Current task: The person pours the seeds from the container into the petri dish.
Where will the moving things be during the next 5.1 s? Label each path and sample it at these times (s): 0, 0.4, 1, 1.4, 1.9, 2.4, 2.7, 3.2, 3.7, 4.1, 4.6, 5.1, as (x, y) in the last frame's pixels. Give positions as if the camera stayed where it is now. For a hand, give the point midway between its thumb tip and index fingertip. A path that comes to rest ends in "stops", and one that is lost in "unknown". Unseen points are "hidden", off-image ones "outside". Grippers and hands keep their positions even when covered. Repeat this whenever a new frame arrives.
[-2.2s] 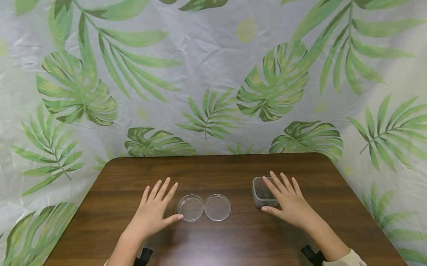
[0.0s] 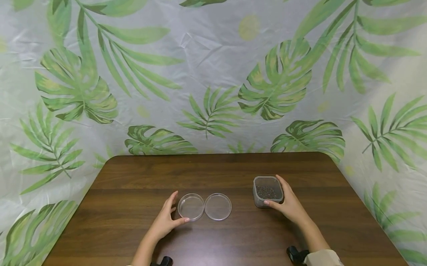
clear square plastic seed container: (268, 191) (268, 191) (268, 190) (267, 191) (267, 190) (266, 188) (265, 187) (258, 183) (247, 183) (237, 184) (228, 185) (220, 186)
right hand: (273, 187) (273, 188) (274, 187) (273, 188) (273, 188) (272, 185) (271, 184) (264, 180) (253, 180) (243, 181) (232, 183) (225, 184)

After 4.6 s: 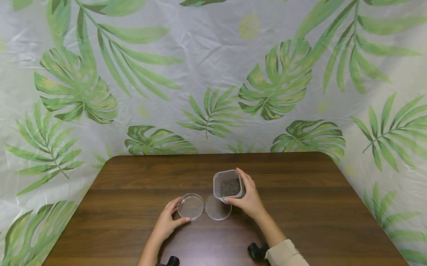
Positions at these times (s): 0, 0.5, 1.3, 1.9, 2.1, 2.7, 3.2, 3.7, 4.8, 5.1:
clear square plastic seed container: (228, 185) (220, 186) (212, 188) (206, 190) (204, 192) (201, 194) stops
right hand: (233, 183) (225, 185) (215, 187) (210, 189) (208, 190) (204, 193) (202, 193) (201, 194) stops

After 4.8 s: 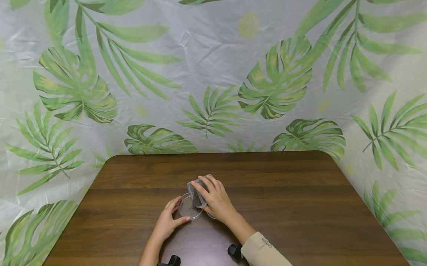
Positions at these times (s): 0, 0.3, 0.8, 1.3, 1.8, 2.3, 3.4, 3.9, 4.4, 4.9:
clear square plastic seed container: (198, 193) (198, 193) (199, 192) (201, 190) (201, 189) (203, 188) (212, 185) (214, 183) (221, 183) (227, 183)
right hand: (199, 194) (199, 194) (201, 192) (204, 190) (206, 188) (209, 186) (218, 183) (221, 182) (227, 182) (233, 182)

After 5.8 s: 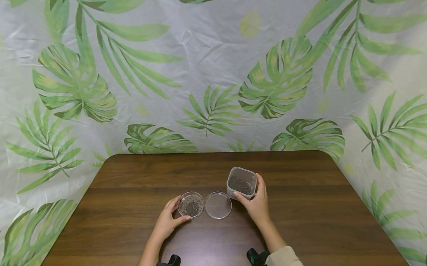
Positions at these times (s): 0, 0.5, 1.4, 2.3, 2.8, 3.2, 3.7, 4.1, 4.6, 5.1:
clear square plastic seed container: (242, 183) (250, 185) (263, 187) (268, 186) stops
right hand: (248, 182) (257, 185) (268, 187) (274, 186) (274, 187) (275, 186) (275, 186) (278, 185) (277, 183) (269, 183)

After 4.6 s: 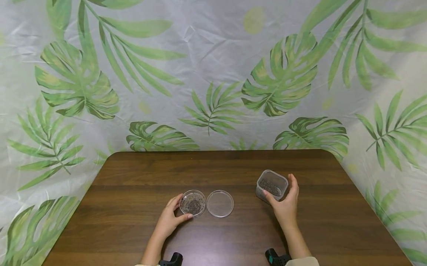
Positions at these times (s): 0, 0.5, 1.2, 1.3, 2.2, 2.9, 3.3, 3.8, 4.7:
right hand: (279, 182) (271, 182) (253, 188) (250, 189) (235, 195) (228, 199) (226, 199) (225, 200) (223, 201)

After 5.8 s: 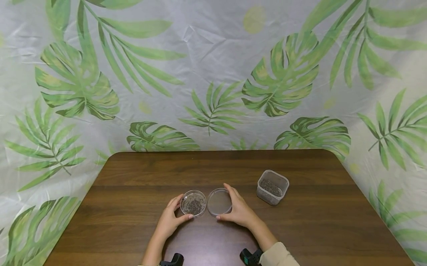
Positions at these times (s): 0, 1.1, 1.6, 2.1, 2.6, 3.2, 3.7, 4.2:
clear round petri dish lid: (220, 202) (215, 199) (212, 199) (211, 198) (208, 198) (206, 198) (202, 198) (198, 200)
right hand: (223, 199) (215, 196) (212, 195) (211, 195) (207, 195) (206, 195) (205, 197) (202, 198)

